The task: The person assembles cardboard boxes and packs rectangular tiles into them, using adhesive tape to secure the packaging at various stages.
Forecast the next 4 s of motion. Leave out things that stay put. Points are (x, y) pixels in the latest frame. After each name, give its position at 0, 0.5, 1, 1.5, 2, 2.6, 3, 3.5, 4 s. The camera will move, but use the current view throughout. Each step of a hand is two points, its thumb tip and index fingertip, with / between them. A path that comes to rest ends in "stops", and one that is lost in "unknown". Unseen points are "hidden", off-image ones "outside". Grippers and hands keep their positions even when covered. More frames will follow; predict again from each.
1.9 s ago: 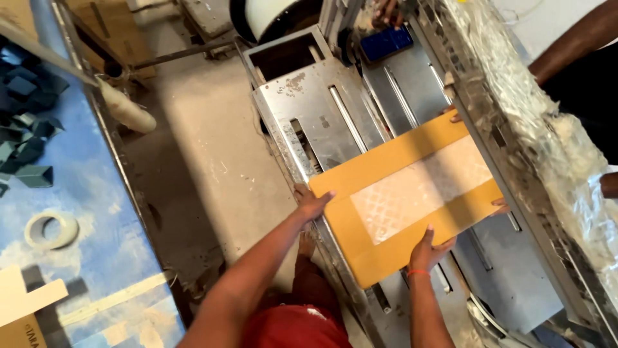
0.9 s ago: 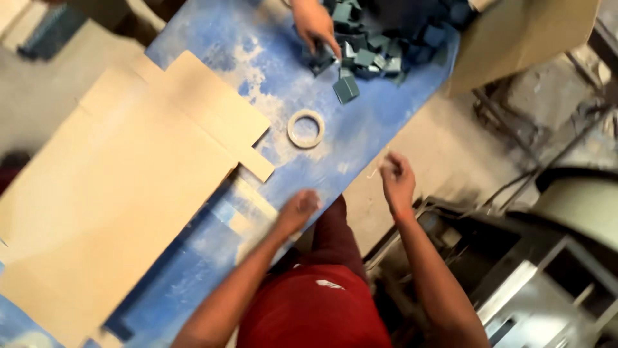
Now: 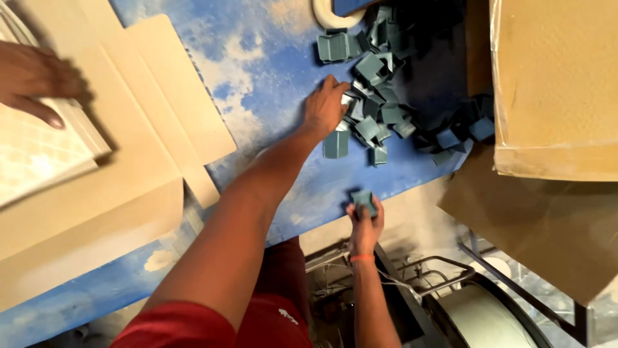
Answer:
stack of beige rectangular tiles: (39, 130) (39, 130) (39, 130) (39, 130) (44, 132) (51, 127) (37, 128) (27, 132) (49, 130)
dark green plastic corner protector: (363, 202) (394, 200) outside (149, 200) (201, 144) (209, 133) (192, 126) (190, 139) (208, 139)
dark green plastic corner protector: (347, 100) (332, 96) (153, 331) outside outside outside outside outside outside
left hand: (345, 110)/(348, 89) (322, 89)/(317, 84) (150, 331)/(172, 320) (20, 266)/(9, 249) outside outside outside outside outside
right hand: (364, 210)/(373, 201) (395, 201)/(401, 196) outside/(206, 339) (155, 208)/(158, 193) (205, 145)/(201, 146) (208, 139)/(205, 134) (189, 134)/(198, 122) (182, 146)/(194, 130) (203, 141)/(209, 136)

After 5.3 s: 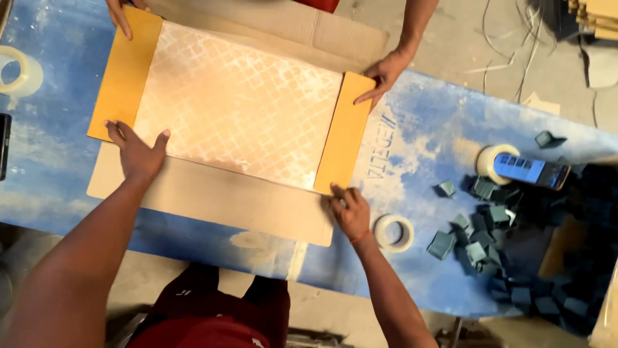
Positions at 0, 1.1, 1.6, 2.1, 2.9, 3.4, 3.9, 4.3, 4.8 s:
folding yellow cardboard box: (237, 116) (251, 123) (251, 213) outside outside outside outside outside outside
stack of beige rectangular tiles: (238, 104) (247, 124) (238, 199) (267, 325) outside outside outside outside outside
left hand: (168, 130)/(109, 120) (154, 17)/(156, 38) unknown
right hand: (333, 200)/(331, 193) (325, 186)/(350, 170) (266, 274)/(298, 267) outside outside outside outside outside outside

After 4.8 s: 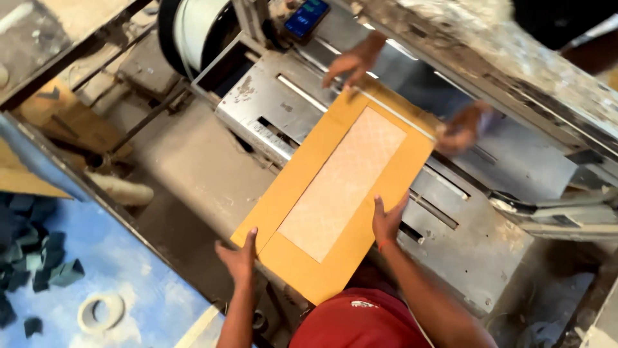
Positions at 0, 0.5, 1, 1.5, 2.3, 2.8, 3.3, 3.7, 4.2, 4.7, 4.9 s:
folding yellow cardboard box: (338, 189) (383, 145) (415, 97) (414, 119) hidden hidden hidden hidden hidden hidden hidden
stack of beige rectangular tiles: (342, 184) (386, 137) (417, 85) hidden hidden hidden hidden hidden hidden hidden hidden
dark green plastic corner protector: hidden hidden hidden hidden (124, 310) (100, 345) outside outside outside outside outside
dark green plastic corner protector: hidden hidden hidden hidden hidden (125, 223) outside outside outside outside outside
left hand: (255, 228)/(217, 232) (304, 186)/(286, 193) (347, 138)/(324, 160) (317, 276)/(305, 282) (129, 314)/(113, 317) outside outside outside outside outside outside
right hand: (376, 196)/(407, 190) (418, 145)/(444, 135) (438, 101)/(453, 93) (425, 217)/(428, 210) (157, 247)/(168, 249) (127, 231)/(120, 220) outside outside outside outside outside

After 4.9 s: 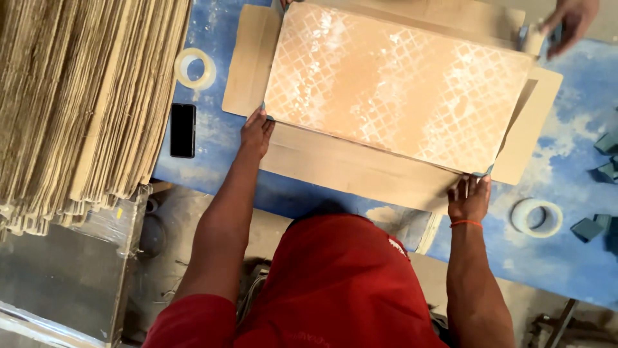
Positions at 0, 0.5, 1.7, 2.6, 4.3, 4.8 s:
folding yellow cardboard box: (391, 100) (391, 100) (388, 92) (364, 78) (391, 159) (429, 300)
stack of beige rectangular tiles: (398, 89) (392, 84) (412, 71) (412, 71) (453, 186) outside
dark green plastic corner protector: (484, 172) (486, 162) (493, 161) hidden hidden hidden
left hand: (264, 112)/(264, 106) (263, 117)/(263, 112) (269, 117)/(261, 117) (270, 92)/(244, 93) unknown
right hand: (490, 180)/(486, 174) (494, 167)/(489, 165) (499, 161)/(503, 166) (462, 175)/(455, 152) (441, 227)/(461, 218) outside

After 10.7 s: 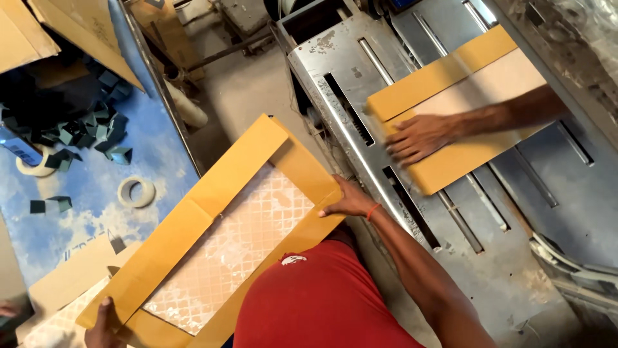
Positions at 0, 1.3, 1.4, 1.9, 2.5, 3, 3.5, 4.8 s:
folding yellow cardboard box: (222, 242) (277, 208) (278, 209) (262, 232) (267, 223) (273, 187) (328, 135) (349, 141)
stack of beige rectangular tiles: (229, 249) (274, 212) (275, 213) (260, 233) (263, 224) (272, 196) (327, 137) (361, 137)
left hand: (108, 299)/(113, 299) (183, 218)/(192, 226) (181, 220)/(190, 227) (165, 240)/(176, 243) (171, 241)/(184, 241) (176, 211)/(180, 227) (232, 147)/(204, 133) (403, 50)/(407, 33)
right hand: (322, 217)/(334, 174) (352, 208)/(376, 179) (350, 206)/(382, 187) (353, 210)/(369, 208) (358, 196)/(380, 196) (379, 161)/(400, 158) (439, 106)/(462, 109) (453, 96)/(470, 100)

